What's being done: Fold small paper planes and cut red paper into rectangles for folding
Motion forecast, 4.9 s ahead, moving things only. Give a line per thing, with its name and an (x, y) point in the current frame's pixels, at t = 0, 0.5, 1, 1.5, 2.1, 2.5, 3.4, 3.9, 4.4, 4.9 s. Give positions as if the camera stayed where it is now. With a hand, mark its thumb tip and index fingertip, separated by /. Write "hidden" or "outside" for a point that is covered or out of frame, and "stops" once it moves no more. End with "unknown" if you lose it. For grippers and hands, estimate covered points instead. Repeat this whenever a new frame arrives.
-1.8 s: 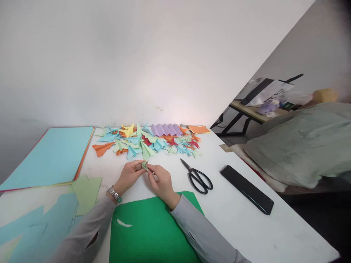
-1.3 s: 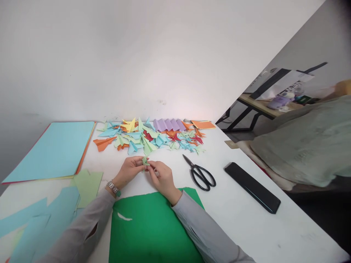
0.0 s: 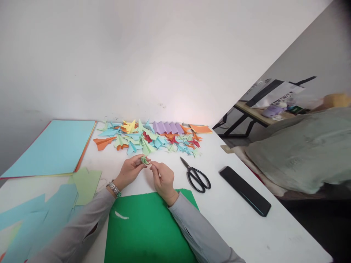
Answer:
small light green folded paper: (145, 161) (145, 159) (146, 161) (147, 162) (149, 165) stops
black scissors: (194, 174) (191, 172) (190, 178) (167, 202) (158, 199) (158, 199) (162, 200) stops
left hand: (148, 164)/(148, 158) (146, 164)/(147, 157) (146, 164)/(149, 158) (145, 164)/(151, 159) (146, 167)/(153, 161) stops
right hand: (153, 167)/(147, 162) (193, 174)/(192, 168) (191, 180)/(193, 176) (172, 191)/(156, 189) (157, 187)/(146, 186) (157, 186)/(146, 186) (155, 189)/(151, 203) (155, 188)/(157, 207) (155, 189)/(160, 207) (155, 189)/(161, 207)

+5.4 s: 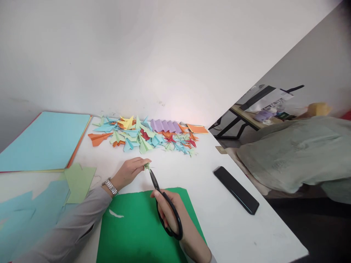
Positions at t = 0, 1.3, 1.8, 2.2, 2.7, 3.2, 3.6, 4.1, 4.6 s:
black scissors: (163, 201) (166, 206) (156, 206) (156, 202) (156, 201) (157, 204) (159, 204) (162, 201) (165, 201)
left hand: (144, 165)/(153, 162) (141, 163)/(150, 159) (146, 168)/(147, 166) (147, 171)/(146, 173) (148, 171)/(150, 171) (146, 169)/(151, 167) stops
right hand: (153, 189)/(154, 205) (166, 195)/(153, 195) (157, 191)/(142, 195) (154, 186)/(141, 191) (151, 186)/(142, 198) (147, 193)/(145, 202) (149, 190)/(154, 212) (155, 188)/(154, 210) (157, 189)/(160, 210)

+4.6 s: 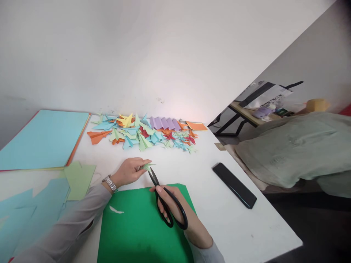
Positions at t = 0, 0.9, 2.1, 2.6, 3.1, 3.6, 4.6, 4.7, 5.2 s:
right hand: (156, 185)/(159, 206) (157, 183)/(150, 194) (156, 185)/(147, 193) (155, 187)/(146, 194) (154, 187)/(149, 196) (154, 187)/(154, 203) (154, 188)/(157, 207) (154, 188)/(157, 207) (154, 187)/(159, 209)

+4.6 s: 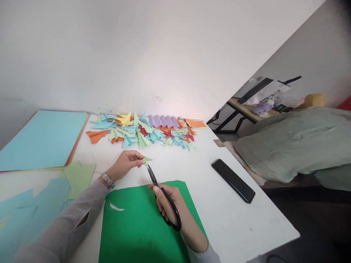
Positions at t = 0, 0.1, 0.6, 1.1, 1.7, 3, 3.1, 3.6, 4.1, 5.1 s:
right hand: (153, 185)/(156, 204) (153, 185)/(157, 203) (153, 184)/(159, 205) (153, 184)/(158, 205) (153, 184)/(150, 198) (153, 187)/(159, 205) stops

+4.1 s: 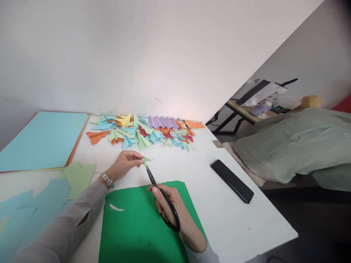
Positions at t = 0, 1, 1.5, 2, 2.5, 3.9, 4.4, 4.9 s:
small light green folded paper: (146, 161) (146, 161) (146, 161) (144, 158) (141, 156) (140, 154) (141, 156) (140, 158)
black scissors: (161, 197) (160, 197) (160, 197) (162, 198) (189, 177) (200, 178) stops
left hand: (145, 162)/(144, 159) (146, 163)/(144, 159) (145, 163)/(143, 159) (142, 159)/(141, 156) (139, 156)/(138, 153) (141, 154)/(140, 151) (142, 155)/(137, 154) (142, 154)/(138, 154)
right hand: (152, 186)/(158, 204) (150, 187)/(156, 204) (149, 187)/(157, 205) (151, 188)/(156, 206) (187, 178)/(186, 173) (142, 156)/(140, 156) (142, 153)/(144, 156) (142, 154)/(143, 157)

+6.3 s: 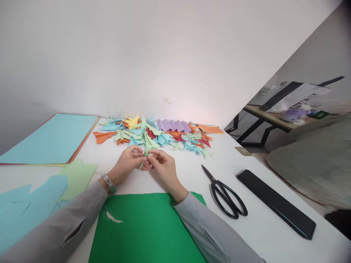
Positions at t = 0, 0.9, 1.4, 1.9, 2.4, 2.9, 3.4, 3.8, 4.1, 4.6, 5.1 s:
right hand: (147, 156)/(148, 153) (149, 155)/(145, 155) (150, 155)/(146, 155) (150, 156)/(148, 156) (150, 157)/(148, 156) (150, 157)/(149, 158) (151, 158)/(149, 159) (151, 158)/(150, 159) (153, 154)/(151, 157) (152, 154)/(152, 157) (149, 158)/(148, 161)

